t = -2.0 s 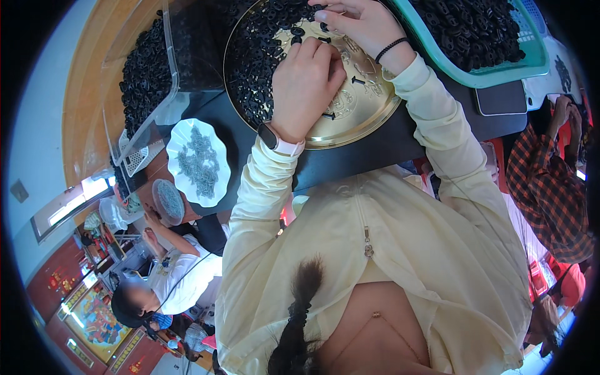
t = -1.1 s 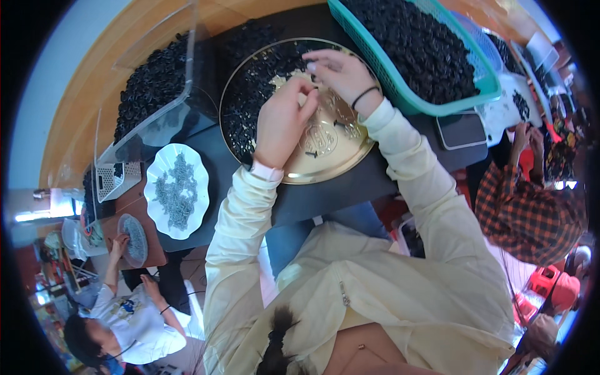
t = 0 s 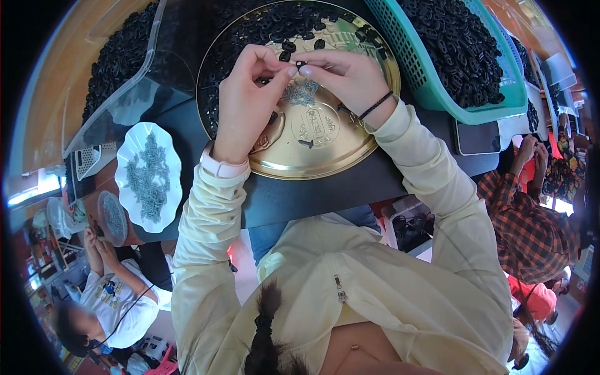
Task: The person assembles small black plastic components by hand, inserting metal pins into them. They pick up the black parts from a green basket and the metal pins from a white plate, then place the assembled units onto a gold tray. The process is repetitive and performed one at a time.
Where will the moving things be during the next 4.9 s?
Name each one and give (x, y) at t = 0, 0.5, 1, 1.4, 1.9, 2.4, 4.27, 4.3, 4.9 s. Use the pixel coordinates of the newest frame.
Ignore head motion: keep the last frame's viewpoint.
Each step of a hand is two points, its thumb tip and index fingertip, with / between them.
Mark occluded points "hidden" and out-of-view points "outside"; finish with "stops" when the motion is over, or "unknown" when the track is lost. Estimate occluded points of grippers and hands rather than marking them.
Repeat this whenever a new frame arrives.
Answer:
small black plastic insert: (301, 65) (309, 54) (310, 53) (307, 57) (310, 67) (312, 76) hidden hidden hidden
black oval plastic shell: (285, 56) (289, 56) (296, 49) (297, 54) (299, 64) (301, 73) hidden hidden hidden
left hand: (292, 71)/(278, 65) (280, 58)/(275, 50) (291, 58)/(288, 48) (290, 62)/(289, 54) (290, 70)/(294, 62) (292, 77)/(300, 70) (242, 73)/(247, 55) (249, 78)/(253, 61) (272, 74)/(276, 63)
right hand: (307, 73)/(299, 58) (314, 64)/(307, 47) (314, 62)/(309, 46) (312, 67)/(304, 48) (311, 77)/(291, 45) (310, 86)/(293, 62) (307, 65)/(294, 53) (305, 66)/(293, 56) (305, 68)/(307, 62)

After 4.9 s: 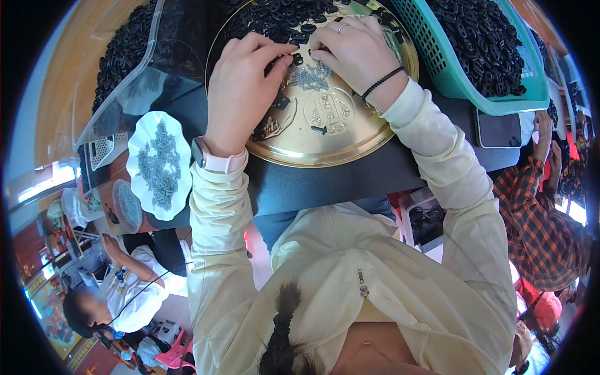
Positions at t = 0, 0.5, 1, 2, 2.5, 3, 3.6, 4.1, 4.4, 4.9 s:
small black plastic insert: hidden (329, 14) (340, 5) (318, 26) (321, 24) (319, 44) (340, 14) (332, 20) (330, 23) (326, 25)
black oval plastic shell: hidden hidden hidden hidden hidden hidden (300, 17) (311, 24) (312, 25) (316, 25)
left hand: (283, 58)/(286, 47) (302, 57)/(307, 46) (339, 67)/(340, 55) (307, 35)/(296, 22) (311, 35)/(297, 21) (313, 53)/(303, 48) (299, 28)/(298, 15) (307, 27)/(308, 19) stops
right hand: (318, 52)/(319, 46) (337, 16)/outside (345, 10)/(344, 4) (330, 37)/(322, 22) (330, 33)/(322, 21) (325, 53)/(323, 45) (347, 19)/(335, 14) (340, 25)/(330, 17) (340, 27)/(329, 19) (335, 29)/(328, 22)

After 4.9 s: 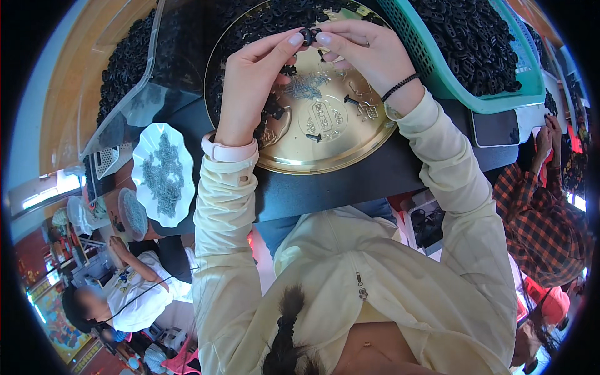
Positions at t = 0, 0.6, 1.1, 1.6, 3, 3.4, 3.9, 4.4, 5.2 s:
small black plastic insert: hidden hidden hidden hidden (307, 32) (316, 33) (327, 35) (321, 51) (323, 56)
left hand: (298, 42)/(299, 33) (295, 40)/(297, 31) (293, 45)/(292, 29) (286, 52)/(294, 36) (303, 43)/(300, 35) (332, 70)/(329, 57) (306, 48)/(301, 40) (312, 55)/(299, 39) (315, 58)/(301, 51)
right hand: (324, 39)/(317, 32) (324, 39)/(318, 30) (320, 42)/(315, 30) (314, 50)/(294, 29) (321, 30)/(312, 20) (341, 14)/(332, 11) (327, 39)/(318, 24) (325, 52)/(332, 28) (325, 50)/(323, 28)

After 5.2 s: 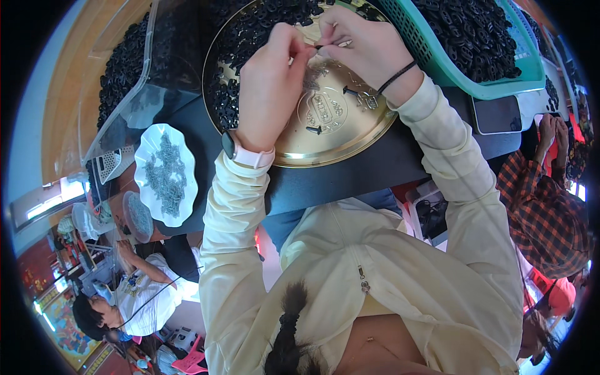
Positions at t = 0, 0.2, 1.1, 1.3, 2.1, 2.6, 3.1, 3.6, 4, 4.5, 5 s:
small black plastic insert: (319, 48) (312, 30) (315, 27) (312, 28) (307, 32) (308, 47) hidden hidden hidden hidden hidden
black oval plastic shell: hidden hidden (276, 23) (291, 29) (297, 33) (301, 44) (301, 21) hidden hidden hidden hidden
small black plastic insert: hidden hidden hidden hidden hidden hidden hidden hidden (313, 22) outside (332, 3)
left hand: (311, 51)/(296, 45) (302, 39)/(285, 31) (282, 29)/(276, 18) (287, 37)/(287, 20) (289, 40)/(290, 25) (285, 48)/(294, 36) (280, 29)/(288, 18) (282, 43)/(279, 35) (293, 39)/(289, 33) (333, 54)/(336, 33) (343, 63)/(344, 54)
right hand: (320, 42)/(317, 20) (320, 36)/(314, 13) (321, 31)/(313, 19) (319, 33)/(310, 22) (314, 40)/(307, 27) (310, 53)/(292, 26) (320, 16)/(302, 1) outside (319, 30)/(311, 19) (339, 5)/(339, 3) (335, 8)/outside

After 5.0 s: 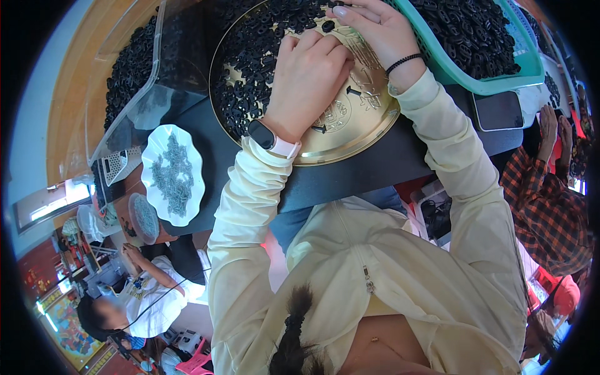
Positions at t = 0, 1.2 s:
small black plastic insert: (335, 6) (315, 36)
left hand: (346, 64)/(347, 55) (307, 43)/(298, 33)
right hand: (338, 10)/outside (321, 40)/(319, 31)

